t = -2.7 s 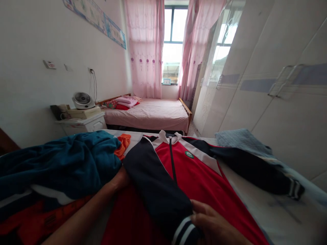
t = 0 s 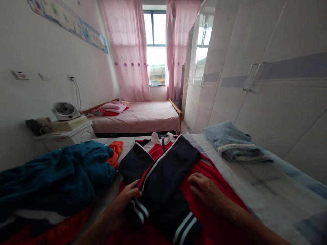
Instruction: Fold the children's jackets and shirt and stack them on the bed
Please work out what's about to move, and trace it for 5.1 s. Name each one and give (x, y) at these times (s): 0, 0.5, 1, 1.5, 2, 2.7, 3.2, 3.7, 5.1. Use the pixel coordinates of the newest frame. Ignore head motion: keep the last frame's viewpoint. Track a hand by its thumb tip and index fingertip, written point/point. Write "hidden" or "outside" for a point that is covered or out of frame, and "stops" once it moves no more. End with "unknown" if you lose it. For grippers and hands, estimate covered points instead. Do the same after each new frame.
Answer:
red and navy track jacket: (169, 187) (170, 194) (172, 195) (173, 193) (171, 191) (170, 182) (170, 176) (168, 175) (184, 207)
left hand: (143, 193)/(145, 182) (142, 183)/(140, 179) (144, 181)/(145, 177) (140, 189)/(139, 185) unknown
right hand: (191, 187)/(188, 187) (188, 193)/(191, 200) (186, 193)/(187, 195) (202, 172)/(198, 167) (208, 171)/(203, 169) (182, 169)/(181, 161) (179, 137)/(181, 136) (180, 132)/(181, 132) (226, 170)/(217, 158)

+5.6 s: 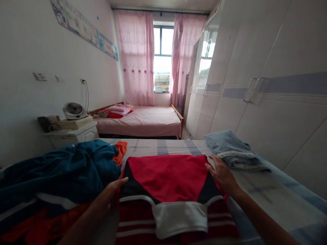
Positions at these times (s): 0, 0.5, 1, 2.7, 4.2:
red and navy track jacket: (171, 194) (169, 189) (196, 182) (302, 215) hidden
left hand: (133, 181)/(133, 181) (134, 178)/(133, 170) (191, 157)/(189, 145) (194, 208)/(198, 196) (191, 205)/(189, 197)
right hand: (206, 163)/(205, 156) (166, 164)/(169, 156) (198, 180)/(187, 175) (318, 194)/(313, 192) (189, 179)/(184, 176)

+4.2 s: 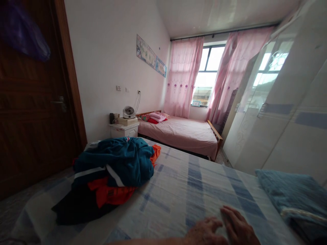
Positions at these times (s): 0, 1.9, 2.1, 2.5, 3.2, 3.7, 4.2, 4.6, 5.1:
teal varsity jacket with grey sleeves: (117, 162) (117, 162) (117, 162) (117, 162) (241, 230) (248, 235) (239, 216) (203, 225) (217, 225)
left hand: outside/(224, 243) (167, 227)/(172, 222) (154, 209)/(156, 203) (160, 200)/(159, 200) (187, 143)/(186, 143) (182, 204)/(187, 179) (178, 152)/(182, 150) (185, 177)/(196, 170) (192, 200)/(194, 175)
right hand: (226, 218)/(219, 211) (245, 212)/(238, 201) (230, 219)/(223, 195) (253, 227)/(248, 227) (325, 235)/(314, 226) outside outside (226, 228)/(226, 194) outside/(322, 199)

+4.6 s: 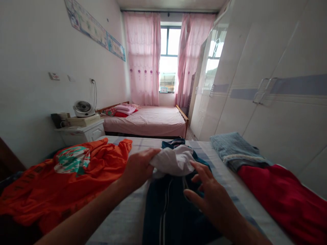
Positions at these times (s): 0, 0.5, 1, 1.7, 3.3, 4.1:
teal varsity jacket with grey sleeves: (176, 194) (183, 191) (182, 185) (178, 178) (177, 180) (176, 178)
left hand: (153, 163)/(163, 153) (163, 180)/(162, 158) (114, 148)/(115, 144) (152, 155)/(151, 157) (163, 212)/(157, 181) (137, 175)/(143, 158)
right hand: (189, 191)/(188, 165) (245, 154)/(240, 145) (281, 172)/(278, 159) (200, 154)/(199, 155) (184, 223)/(178, 205) (221, 172)/(211, 160)

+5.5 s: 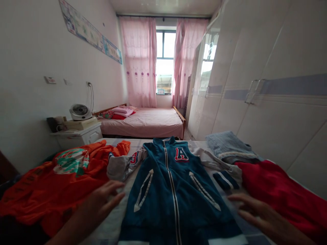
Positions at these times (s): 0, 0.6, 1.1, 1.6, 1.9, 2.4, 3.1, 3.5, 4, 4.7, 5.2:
teal varsity jacket with grey sleeves: (173, 189) (170, 181) (170, 179) (171, 174) (172, 174) (173, 185) (174, 194) (174, 187) (174, 197) (174, 197) (173, 189)
left hand: (122, 194)/(126, 187) (100, 138)/(100, 139) (130, 145)/(130, 144) (138, 145)/(136, 147) (142, 139)/(141, 139) (150, 170)/(150, 164) outside/(135, 210) (106, 236)/(124, 209) outside/(126, 235) (151, 167)/(148, 161) (151, 168)/(149, 161)
right hand: (241, 209)/(229, 199) (205, 159)/(204, 160) (200, 148)/(198, 146) (186, 141)/(186, 142) (189, 140)/(190, 138) (193, 164)/(191, 158) (244, 236)/(227, 208) (254, 222)/(232, 197) (256, 244)/(238, 218) (196, 168)/(200, 163) (219, 163)/(223, 160)

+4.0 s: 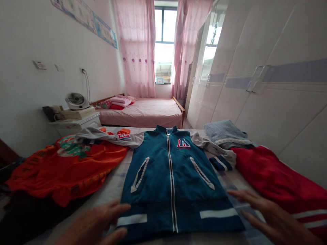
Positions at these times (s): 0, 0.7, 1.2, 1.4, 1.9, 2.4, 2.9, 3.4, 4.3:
teal varsity jacket with grey sleeves: (173, 180) (173, 180) (172, 171) (171, 169) (171, 166) (171, 165) (170, 164) (170, 163) (170, 167)
left hand: (119, 229)/(130, 206) (150, 153)/(148, 147) (150, 153)/(148, 147) (150, 153)/(148, 147) (150, 153)/(148, 147) (152, 148)/(152, 145) (165, 153)/(161, 149) (166, 139)/(167, 140) (157, 170)/(156, 162)
right hand: (242, 211)/(229, 191) (193, 153)/(197, 149) (215, 148)/(219, 146) (221, 150)/(226, 150) (223, 148)/(222, 143) (197, 151)/(192, 149) (196, 154)/(193, 151) (197, 155)/(198, 146) (203, 150)/(203, 146)

